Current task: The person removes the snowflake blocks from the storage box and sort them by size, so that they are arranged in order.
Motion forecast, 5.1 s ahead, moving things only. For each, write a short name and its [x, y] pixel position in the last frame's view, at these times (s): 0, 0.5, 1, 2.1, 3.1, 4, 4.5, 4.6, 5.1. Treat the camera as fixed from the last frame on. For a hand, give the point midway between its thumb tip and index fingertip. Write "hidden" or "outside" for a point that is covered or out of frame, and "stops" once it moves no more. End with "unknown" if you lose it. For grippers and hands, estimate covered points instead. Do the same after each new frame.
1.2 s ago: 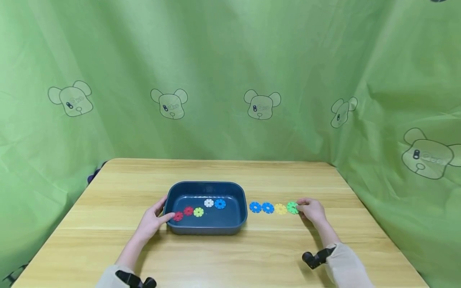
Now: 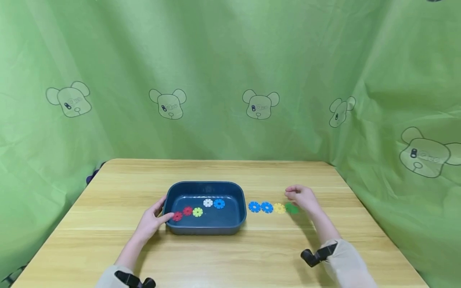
blue snowflake block: [219, 204] [219, 204] [219, 204] [217, 203] [217, 202] [217, 195] [227, 183] [231, 182] [261, 181]
right hand: [296, 191] [270, 183] [242, 184] [230, 198] [229, 201] [230, 191] [240, 181] [245, 179] [274, 178]

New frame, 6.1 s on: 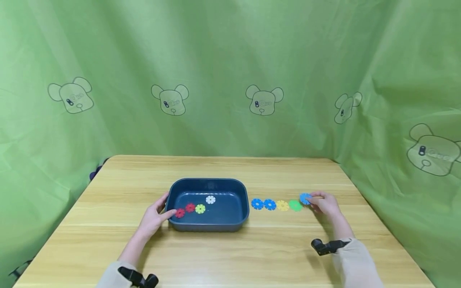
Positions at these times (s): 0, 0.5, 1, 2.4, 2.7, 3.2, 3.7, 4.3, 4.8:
right hand: [319, 197] [321, 203] [322, 204] [273, 176] [252, 179] [229, 185] [223, 192] [222, 199] [222, 200]

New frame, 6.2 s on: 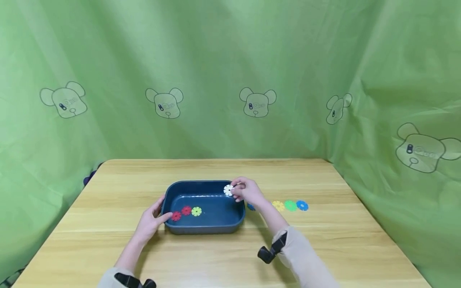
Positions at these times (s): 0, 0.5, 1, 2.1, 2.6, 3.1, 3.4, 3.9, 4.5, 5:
white snowflake block: [228, 190] [269, 192] [308, 197] [312, 204] stops
right hand: [242, 188] [282, 190] [319, 195] [326, 203] [326, 202] [311, 186] [287, 178] [248, 179] [214, 195] [208, 206]

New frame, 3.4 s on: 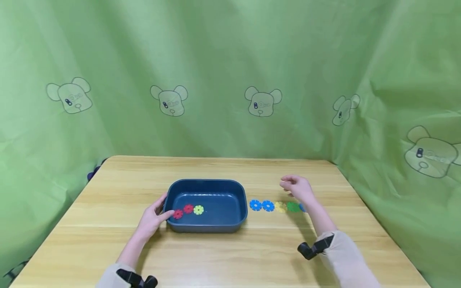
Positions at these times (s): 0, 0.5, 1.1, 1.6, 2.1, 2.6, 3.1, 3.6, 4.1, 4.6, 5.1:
lime-yellow snowflake block: [199, 210] [199, 210] [199, 210] [197, 210] [198, 210] [202, 209] [211, 202] [231, 188] [264, 185] [301, 192] [323, 202]
right hand: [291, 180] [251, 179] [216, 195] [210, 206] [211, 209] [215, 205] [224, 198] [244, 186] [277, 182] [311, 189] [337, 201]

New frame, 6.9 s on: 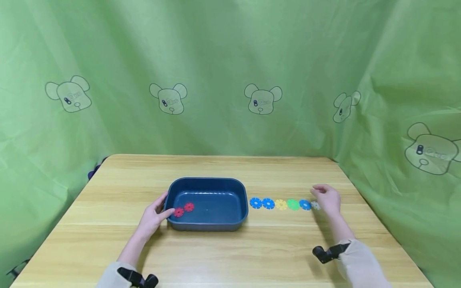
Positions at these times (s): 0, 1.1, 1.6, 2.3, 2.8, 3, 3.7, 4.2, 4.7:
red snowflake block: [189, 207] [189, 207] [189, 207] [188, 207] [189, 208] [191, 208] [205, 194] [225, 187] [263, 186]
right hand: [323, 188] [232, 180] [204, 192] [200, 204] [203, 206] [205, 205] [218, 192] [238, 185] [275, 185]

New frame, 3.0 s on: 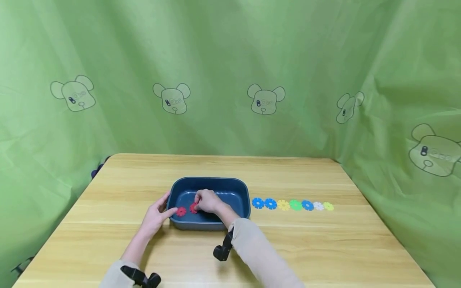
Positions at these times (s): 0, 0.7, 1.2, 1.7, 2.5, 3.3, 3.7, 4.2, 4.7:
red snowflake block: [194, 208] [207, 194] [228, 187] [266, 187] [314, 194] [340, 206] stops
right hand: [207, 205] [221, 192] [240, 185] [277, 185] [326, 192] [351, 205] stops

